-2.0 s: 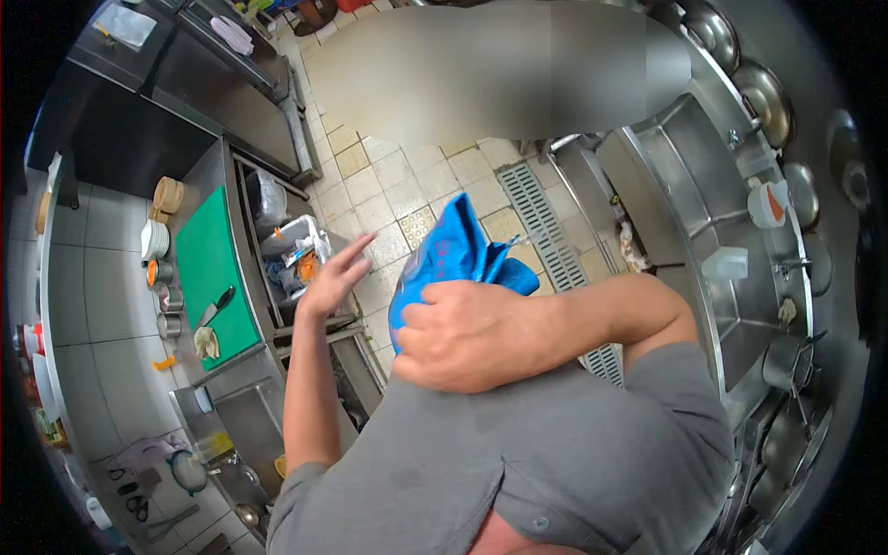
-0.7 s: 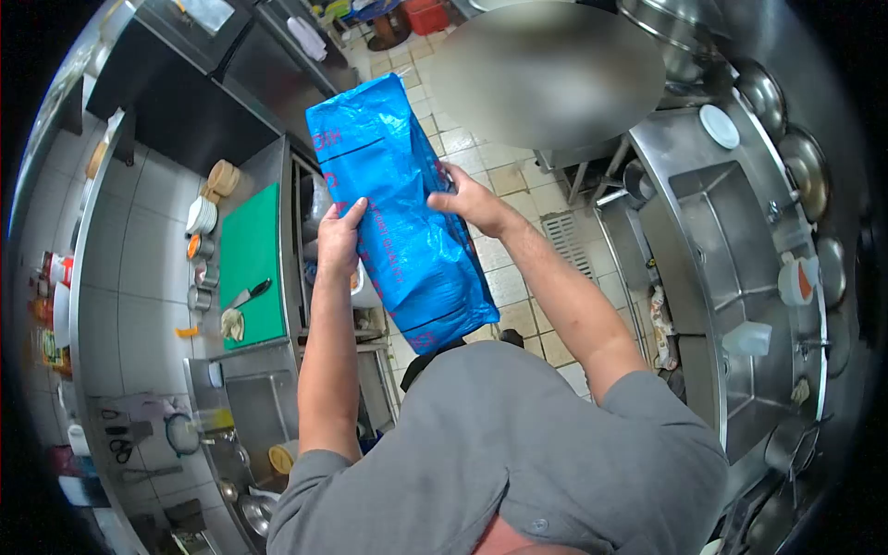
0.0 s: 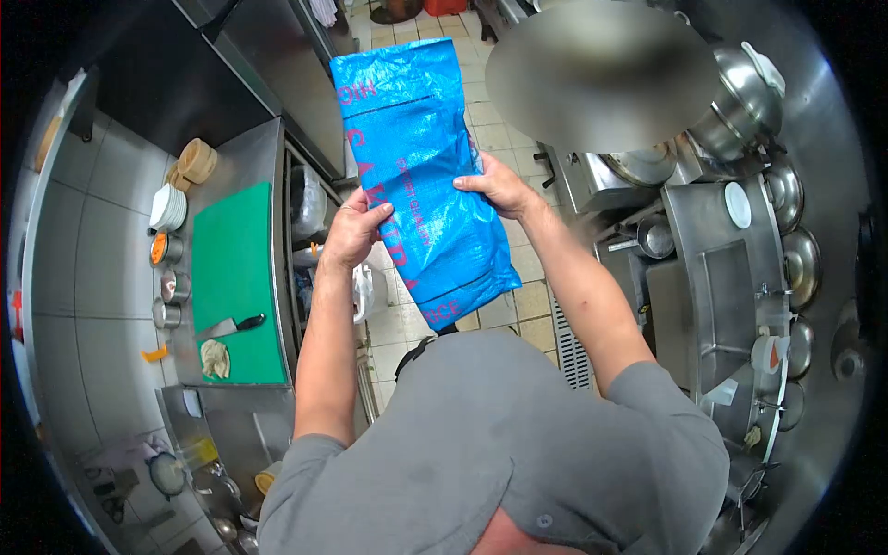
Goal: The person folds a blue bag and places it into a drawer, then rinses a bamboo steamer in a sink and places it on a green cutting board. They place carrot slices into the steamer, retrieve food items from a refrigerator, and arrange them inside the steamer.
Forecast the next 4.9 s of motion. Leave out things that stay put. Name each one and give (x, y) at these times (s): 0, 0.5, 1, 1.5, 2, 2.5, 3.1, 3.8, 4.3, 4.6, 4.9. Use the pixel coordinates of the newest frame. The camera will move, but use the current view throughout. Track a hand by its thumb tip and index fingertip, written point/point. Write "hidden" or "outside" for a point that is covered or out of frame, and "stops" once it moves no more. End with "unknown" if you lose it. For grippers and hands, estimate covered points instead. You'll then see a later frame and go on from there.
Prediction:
blue woven plastic bag: (420, 183) (403, 154) (405, 65) (399, 54) (371, 24) (371, 4) outside outside outside outside outside
left hand: (392, 201)/(394, 180) (321, 117)/(369, 116) (381, 72)/(373, 65) (365, 26)/(394, 45) (395, 18)/(403, 34) outside outside outside outside outside outside
right hand: (455, 182)/(442, 152) (437, 94)/(437, 98) (473, 30)/(441, 32) (428, 53)/(418, 38) (389, 13)/(389, 1) (400, 3)/outside outside outside outside outside outside

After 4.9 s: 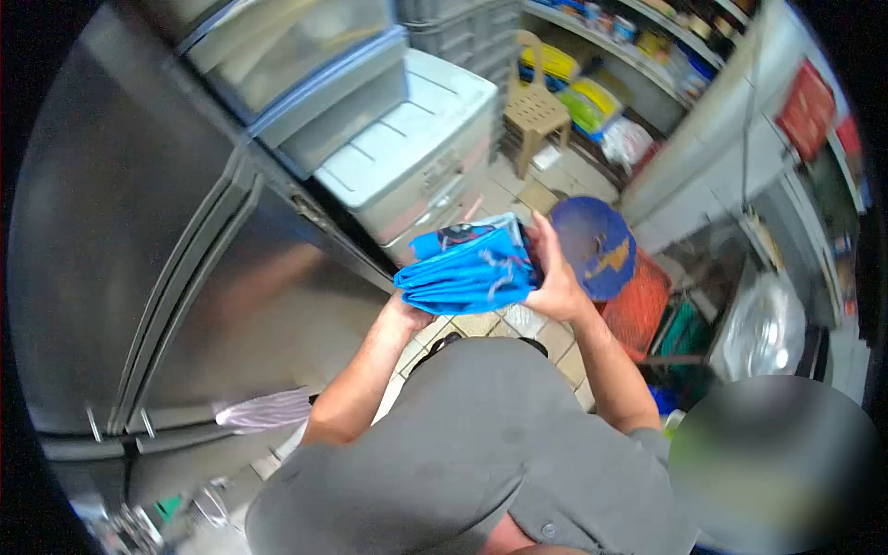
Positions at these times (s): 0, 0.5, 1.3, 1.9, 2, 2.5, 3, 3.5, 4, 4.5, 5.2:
blue woven plastic bag: (468, 266) (408, 124) (414, 126) (425, 125) (430, 126) (430, 117) (462, 136) (480, 154) (411, 114) (398, 136) (401, 129)
rubber band: hidden hidden (366, 140) (384, 136) (391, 133) (394, 133) (425, 149) hidden hidden hidden (394, 183)
left hand: (427, 251)/(457, 256) (413, 115)/(401, 84) (374, 114)/(374, 110) (400, 109)/(397, 102) (419, 112)/(411, 101) (425, 120)/(407, 99) (458, 133)/(426, 116) (464, 154)/(458, 147) (377, 108)/(380, 97) (368, 148)/(377, 125) (415, 158)/(409, 132)
right hand: (505, 291)/(535, 212) (425, 109)/(423, 107) (417, 96)/(419, 91) (427, 96)/(428, 97) (427, 98)/(427, 97) (439, 122)/(426, 97) (475, 132)/(463, 131) (498, 137)/(467, 120) (457, 118)/(421, 74) (432, 133)/(413, 114) (437, 143)/(418, 127)

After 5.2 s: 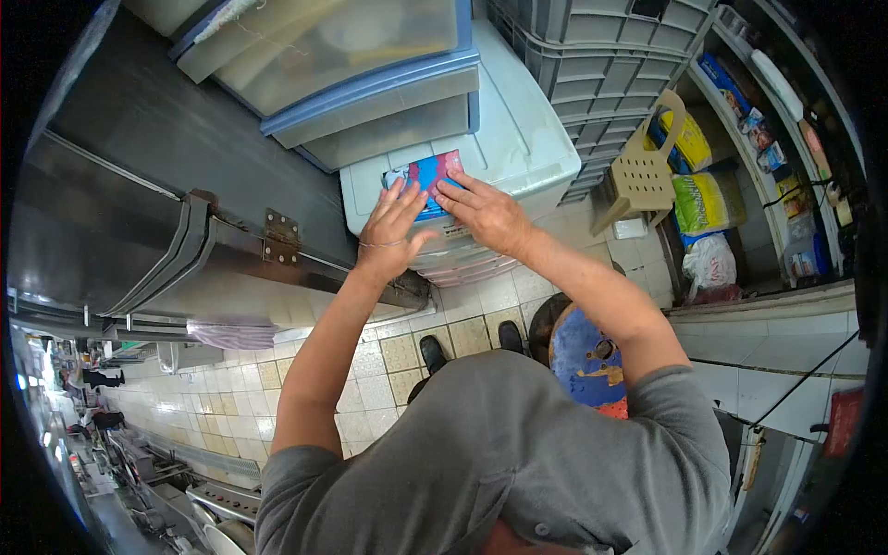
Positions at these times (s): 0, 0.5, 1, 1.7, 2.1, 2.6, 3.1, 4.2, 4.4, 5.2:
blue woven plastic bag: (423, 185) (428, 198) (428, 190) (430, 178) (426, 203) (416, 283) (443, 348) (469, 267) (521, 288) (416, 313)
rubber band: (383, 244) (379, 252) (383, 223) (390, 187) (390, 203) (432, 245) (487, 301) (539, 284) (590, 290) hidden
left hand: (424, 222)/(428, 193) (405, 223)/(425, 202) (409, 212)/(415, 197) (444, 207)/(418, 171) (447, 214)/(424, 187) (370, 293)/(450, 270) (433, 296)/(472, 362) (458, 255)/(475, 254) (526, 291)/(524, 253) (415, 314)/(414, 288)
right hand: (459, 215)/(440, 192) (464, 217)/(443, 206) (451, 213)/(442, 199) (426, 196)/(442, 174) (415, 178)/(443, 174) (443, 291)/(411, 266) (495, 287)/(497, 305) (585, 296)/(584, 304) (628, 282)/(610, 247) (500, 244)/(496, 234)

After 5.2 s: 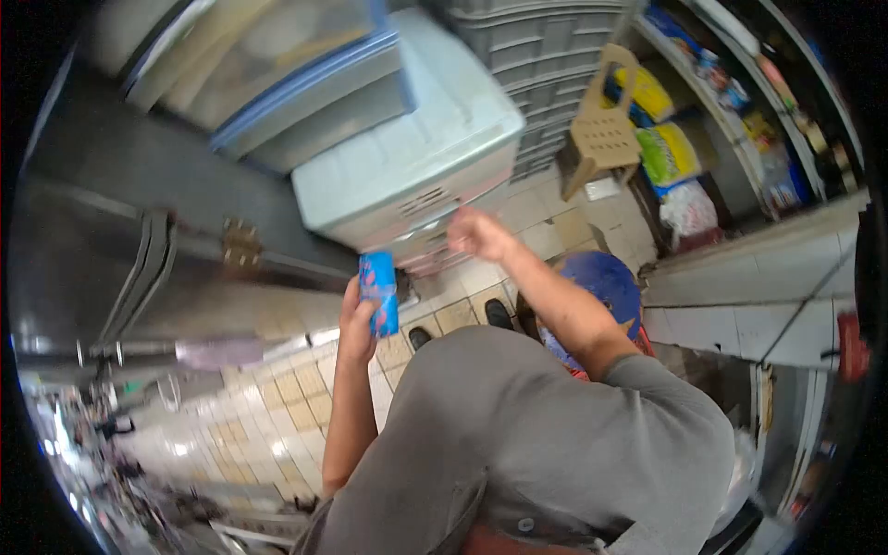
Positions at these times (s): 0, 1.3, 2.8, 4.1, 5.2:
blue woven plastic bag: (379, 293) (507, 181) hidden hidden hidden
pink plastic drawer: (434, 222) (447, 244) (444, 231) (428, 209) hidden
left hand: (377, 294)/(374, 269) (517, 202)/(494, 185) (396, 300)/(392, 284) (321, 455)/(323, 461) (319, 473)/(319, 468)
right hand: (458, 215)/(454, 207) (546, 290)/(542, 278) (543, 228)/(548, 206) (410, 314)/(415, 310) (185, 418)/(187, 417)

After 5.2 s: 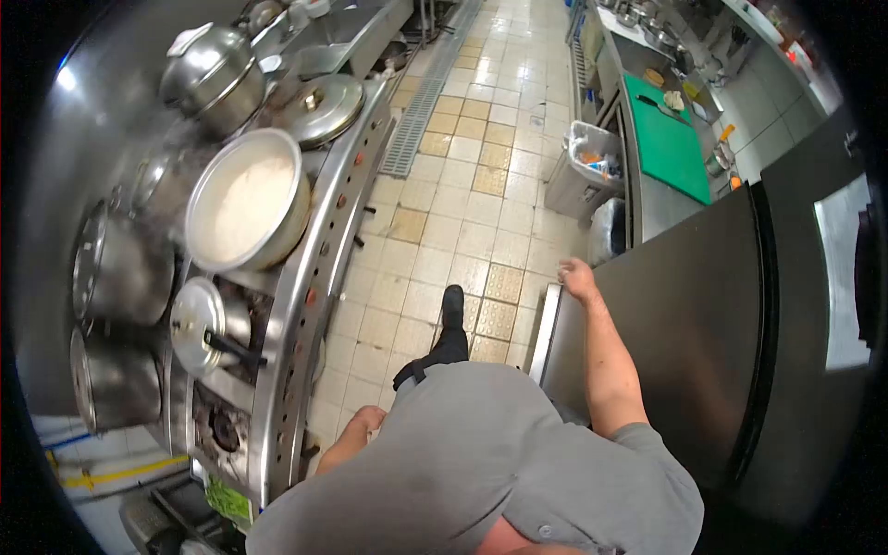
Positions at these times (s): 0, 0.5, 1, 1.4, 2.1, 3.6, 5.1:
pair of bamboo steamer baskets: hidden (726, 251) (726, 251) (726, 251) (726, 251) (693, 144) (641, 54)
left hand: (380, 414)/(385, 408) (410, 163)/(405, 165) (432, 151)/(421, 156) (454, 109)/(444, 116) (495, 41)/(492, 44) (605, 48)/(605, 50) (649, 52)/(652, 56)
right hand: (561, 268)/(559, 264) (577, 323)/(579, 327) (588, 101)/(591, 109) (577, 62)/(576, 64) (626, 59)/(624, 64) (696, 138)/(703, 144) (673, 60)/(672, 63)

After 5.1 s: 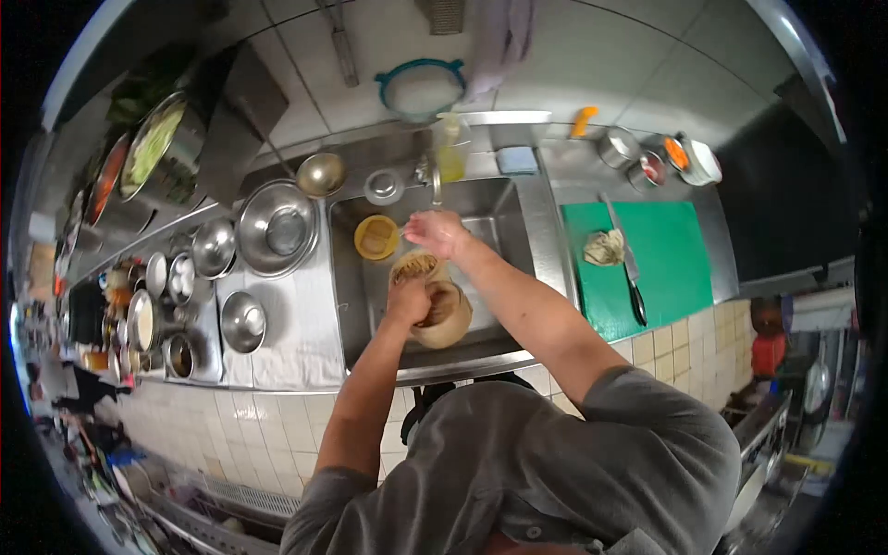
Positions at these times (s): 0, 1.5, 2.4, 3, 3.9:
pair of bamboo steamer baskets: (430, 298) (415, 269) (460, 280) (436, 309) (735, 311)
left hand: (432, 282)/(427, 269) (433, 266)/(427, 251) (432, 297)/(429, 279) (397, 296)/(396, 278) (666, 281)/(667, 263)
right hand: (417, 208)/(413, 210) (426, 208)/(417, 210) (448, 212)/(437, 191) (654, 419)/(651, 419) (750, 356)/(750, 356)

